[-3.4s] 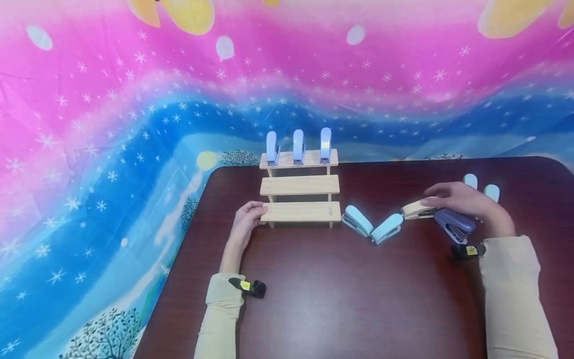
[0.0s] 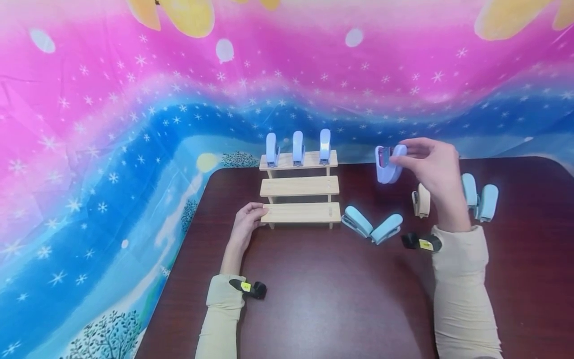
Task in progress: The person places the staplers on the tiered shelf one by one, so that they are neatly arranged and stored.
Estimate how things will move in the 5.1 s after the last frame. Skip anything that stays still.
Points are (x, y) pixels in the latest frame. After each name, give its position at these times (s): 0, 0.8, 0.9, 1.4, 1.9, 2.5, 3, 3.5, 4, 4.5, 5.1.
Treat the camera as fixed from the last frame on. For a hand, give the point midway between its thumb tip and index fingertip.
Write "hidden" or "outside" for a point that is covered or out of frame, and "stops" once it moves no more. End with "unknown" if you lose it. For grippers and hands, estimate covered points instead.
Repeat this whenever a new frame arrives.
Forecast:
purple stapler: (389, 165) (337, 181) (336, 183) (331, 183) stops
right hand: (400, 148) (345, 167) (343, 169) (335, 170) (328, 171) (328, 171) (351, 162) (397, 161) (425, 165) (427, 177) (426, 188)

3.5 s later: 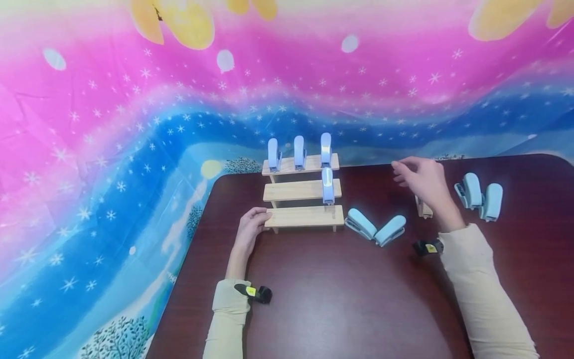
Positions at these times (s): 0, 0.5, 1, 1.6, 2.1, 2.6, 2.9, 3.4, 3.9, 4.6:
cream stapler: (423, 207) (423, 207) (423, 207) (425, 201) (427, 201) (425, 190) (426, 184) (424, 179) (421, 176) (403, 171)
right hand: (397, 162) (426, 166) (429, 177) (428, 188) (431, 189) (434, 178) (437, 170) (437, 163) (433, 160) (414, 155)

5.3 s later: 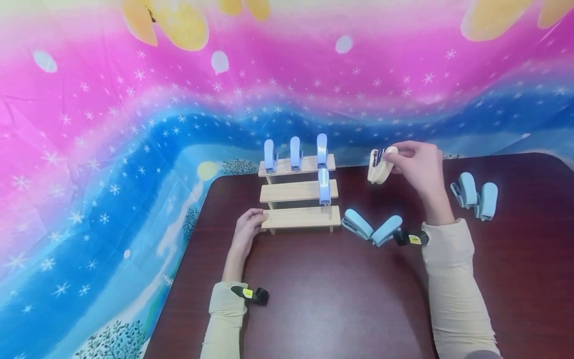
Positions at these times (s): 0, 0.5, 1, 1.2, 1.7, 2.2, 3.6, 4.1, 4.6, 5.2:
cream stapler: (381, 166) (360, 164) (340, 166) (335, 169) (326, 172) (319, 177) (299, 189) stops
right hand: (392, 148) (370, 146) (349, 150) (343, 152) (334, 157) (324, 161) (299, 176) (300, 178) (302, 175) (323, 158)

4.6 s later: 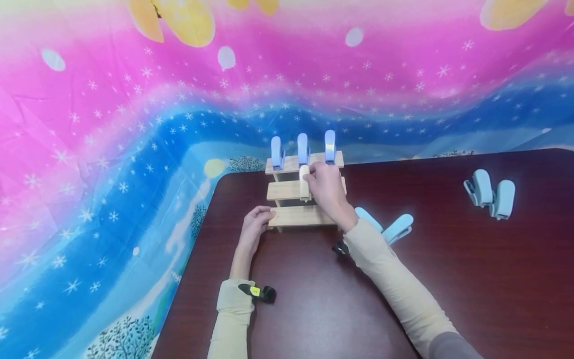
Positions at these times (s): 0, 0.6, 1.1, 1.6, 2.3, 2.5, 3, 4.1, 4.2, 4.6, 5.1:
light blue stapler: (398, 228) (398, 228) (398, 228) (397, 232) (400, 206) (401, 204) (401, 200) (399, 174) (399, 172) (390, 167) (380, 163)
right hand: (309, 173) (332, 156) (382, 157) (399, 218) (398, 191) (400, 193) (406, 197) (409, 170) (409, 169) (400, 163) (390, 155)

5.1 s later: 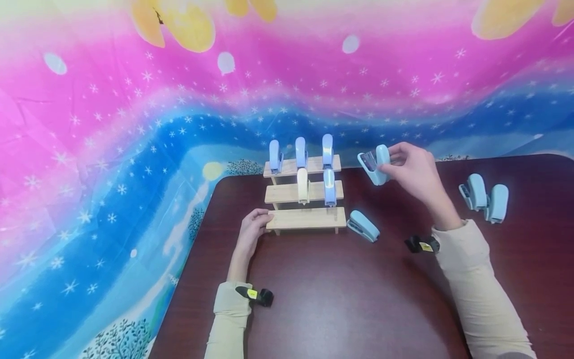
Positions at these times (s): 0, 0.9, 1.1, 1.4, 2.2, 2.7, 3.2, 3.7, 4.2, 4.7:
light blue stapler: (375, 166) (358, 157) (354, 156) (349, 156) (330, 158) (319, 160) (310, 165) (304, 170) (300, 173) (299, 175)
right hand: (387, 159) (366, 149) (363, 148) (357, 147) (337, 150) (325, 152) (315, 158) (309, 162) (304, 166) (303, 168)

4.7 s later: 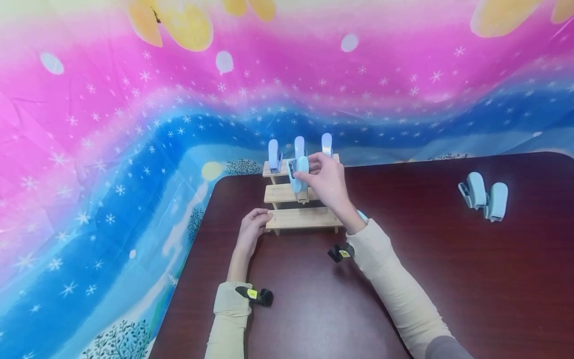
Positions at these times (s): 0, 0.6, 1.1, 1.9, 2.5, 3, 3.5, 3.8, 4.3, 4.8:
light blue stapler: (299, 175) (296, 178) (293, 181) (286, 185) (283, 187) (282, 186) (282, 187) (279, 186) stops
right hand: (302, 168) (299, 170) (295, 174) (288, 180) (284, 183) stops

